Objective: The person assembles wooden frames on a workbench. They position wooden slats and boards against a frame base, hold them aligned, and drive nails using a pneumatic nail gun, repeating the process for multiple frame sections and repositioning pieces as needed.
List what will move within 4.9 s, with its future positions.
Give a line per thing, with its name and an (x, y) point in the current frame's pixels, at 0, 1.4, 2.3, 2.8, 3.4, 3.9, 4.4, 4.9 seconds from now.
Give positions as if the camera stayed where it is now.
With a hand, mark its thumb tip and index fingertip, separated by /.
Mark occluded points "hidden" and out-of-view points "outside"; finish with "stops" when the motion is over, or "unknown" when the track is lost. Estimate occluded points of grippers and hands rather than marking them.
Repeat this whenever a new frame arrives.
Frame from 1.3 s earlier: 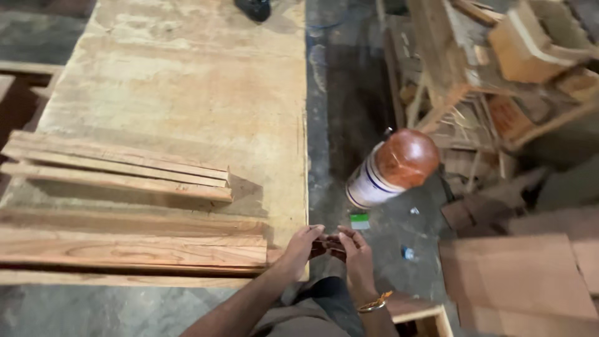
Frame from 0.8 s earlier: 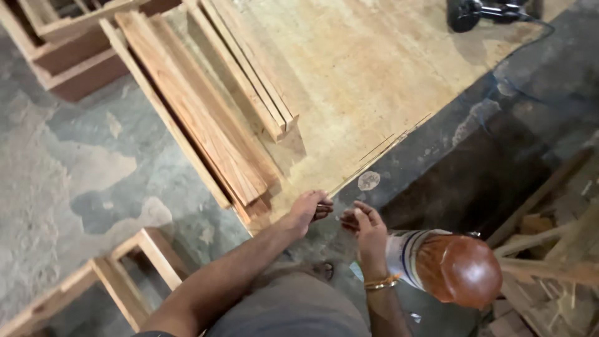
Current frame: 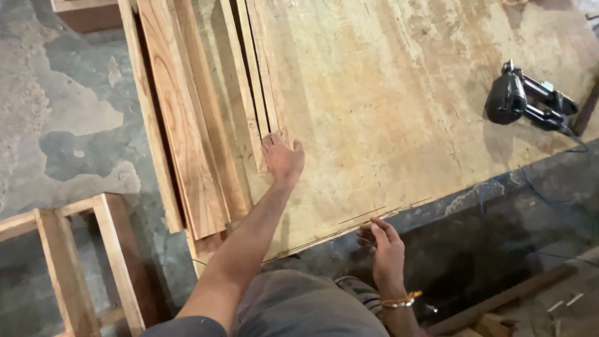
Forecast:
light wooden slat: (271, 66) (309, 115) (376, 77) (372, 78) (362, 61) (357, 66) (365, 73) (385, 116)
wooden slat with dark knot: (261, 66) (303, 118) (335, 91) (328, 82) (295, 114) (273, 126) (281, 129) (281, 129)
left hand: (297, 141)/(277, 131) (333, 186)/(322, 187) (342, 128)/(371, 116) (341, 118)/(349, 109) (310, 168)/(308, 165) (281, 200)/(271, 200) (341, 130)/(325, 106) (413, 126)/(411, 117)
right hand: (377, 226)/(370, 219) (345, 213)/(341, 197) (443, 122)/(431, 126) (435, 112)/(422, 124) (410, 107)/(413, 84) (397, 115)/(400, 90) (413, 128)/(419, 106) (490, 159)/(491, 146)

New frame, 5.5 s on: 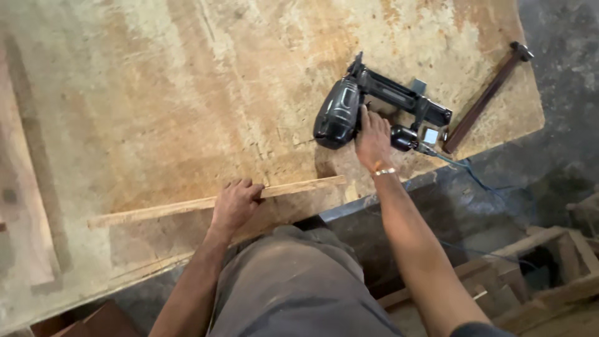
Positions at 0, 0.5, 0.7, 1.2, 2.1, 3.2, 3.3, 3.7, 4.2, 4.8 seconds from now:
light wooden slat: (217, 201) (247, 195) (267, 186) (297, 176) (288, 177) (236, 209) stops
black pneumatic nail gun: (374, 108) (390, 102) (423, 76) (461, 59) (449, 61) stops
left hand: (262, 201)/(261, 191) (284, 189)/(288, 181) (305, 180)/(308, 171) (334, 172)/(335, 160) (267, 188)/(267, 181) (136, 231)/(135, 229) (110, 235)/(110, 234) outside outside outside
right hand: (356, 129)/(364, 97) (368, 116)/(377, 90) (401, 86)/(411, 63) (433, 71)/(455, 49) (384, 131)/(389, 125) (250, 162)/(249, 155) (206, 187)/(204, 180) (33, 284)/(26, 274) outside outside

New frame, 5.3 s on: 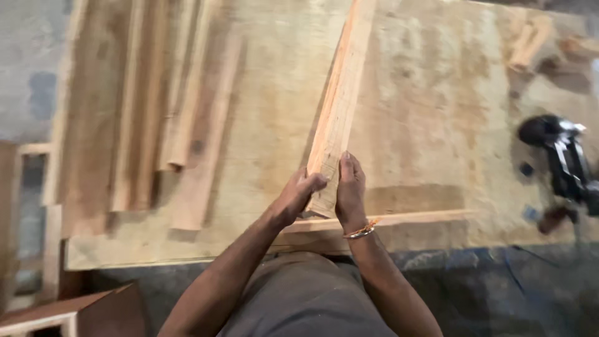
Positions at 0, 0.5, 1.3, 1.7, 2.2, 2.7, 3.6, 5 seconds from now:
long reddish wooden board: (342, 103) (432, 157) (459, 98) (449, 106) (452, 136) (457, 133) (465, 148) (463, 149)
left hand: (323, 177)/(327, 178) (370, 233)/(348, 202) (434, 189)/(427, 181) (467, 150)/(447, 139) (470, 160)/(451, 159) (481, 148)/(456, 150) (481, 155)/(457, 146) (473, 187)/(450, 187)
right hand: (346, 158)/(334, 154) (452, 147)/(472, 121) (464, 117)/(485, 107) (467, 159)/(481, 146) (491, 207)/(499, 203) (493, 201)/(491, 200) (477, 214)/(476, 208) (475, 209)/(476, 206)

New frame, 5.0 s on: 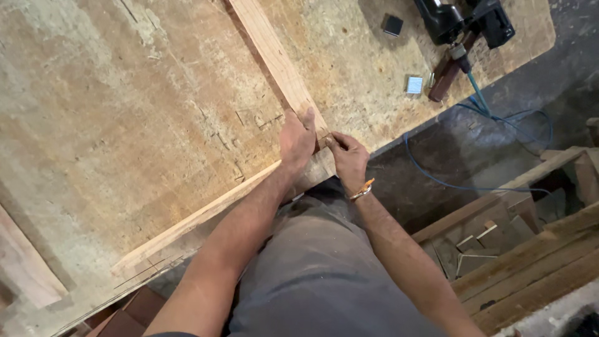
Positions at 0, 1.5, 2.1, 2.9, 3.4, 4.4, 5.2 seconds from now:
light wooden slat: (220, 204) (274, 188) stops
long reddish wooden board: (276, 61) (272, 67) (267, 65) (265, 72) (269, 81) (272, 81) (266, 83)
black pneumatic nail gun: (463, 21) outside (389, 211) (325, 210) (324, 211) (341, 224) (325, 226)
left hand: (313, 105)/(298, 111) (309, 108)/(294, 114) (304, 112)/(290, 115) (290, 115)/(276, 124) (293, 114)/(277, 121) (298, 92)/(287, 82) (291, 97)/(248, 97)
right hand: (324, 131)/(330, 123) outside (392, 224)/(384, 210) (333, 223)/(320, 209) (330, 220)/(324, 228) (349, 238)/(338, 230) (333, 240)/(321, 229)

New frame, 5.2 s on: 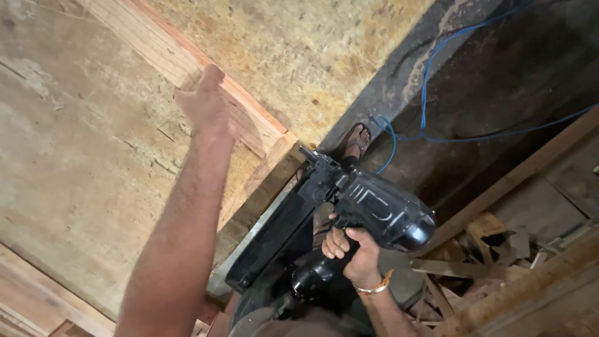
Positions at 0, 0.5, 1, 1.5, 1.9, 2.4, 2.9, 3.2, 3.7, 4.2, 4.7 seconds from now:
light wooden slat: (245, 192) (245, 192) (245, 192) (245, 192) (245, 192) (245, 192) (245, 192) (245, 192) (245, 192) (221, 160) (158, 222)
long reddish wooden board: (187, 66) (188, 66) (185, 61) (186, 61) (190, 64) (196, 65) (208, 71) (206, 68) (214, 72) (237, 42) (133, 14)
black pneumatic nail gun: (339, 213) (327, 213) (329, 214) (322, 219) (320, 217) (317, 228) (304, 223) (314, 226) (305, 222) (353, 220) (332, 135)
left hand: (218, 69)/(186, 92) (218, 69)/(196, 79) (217, 63)/(187, 80) (218, 62)/(184, 85) (216, 59)/(184, 79) (210, 46)/(177, 64) (210, 46)/(187, 49) (211, 45)/(180, 59) (214, 45)/(177, 68) outside/(175, 22) (245, 110)/(232, 105)
right hand: (352, 230)/(333, 219) (342, 228)/(322, 216) (344, 228)/(325, 219) (342, 227)/(321, 216) (342, 224)/(321, 214) (345, 238)/(324, 223) (330, 232)/(311, 219) (342, 236)/(324, 225) (335, 231)/(315, 218) (379, 228)/(359, 213) (371, 131)/(343, 125)

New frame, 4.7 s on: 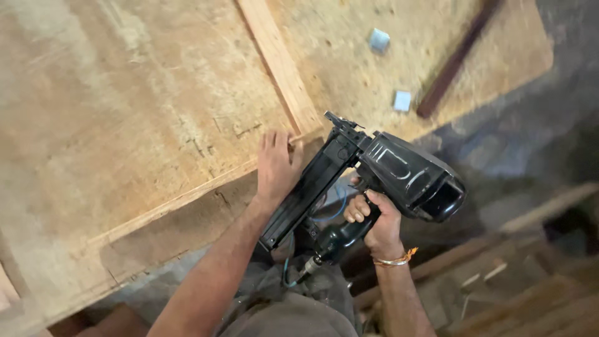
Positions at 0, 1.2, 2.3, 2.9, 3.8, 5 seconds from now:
light wooden slat: (201, 190) (148, 215) stops
long reddish wooden board: (276, 61) outside stops
black pneumatic nail gun: (365, 183) (226, 110) (152, 135) stops
left hand: (299, 143)/(292, 137) (85, 211)/(78, 204) outside outside (35, 162)/(13, 140) (54, 161)/(13, 146)
right hand: (372, 192)/(354, 181) (240, 81)/(239, 93) (107, 212)/(104, 197) outside (40, 199)/(38, 210) (83, 228)/(82, 209)

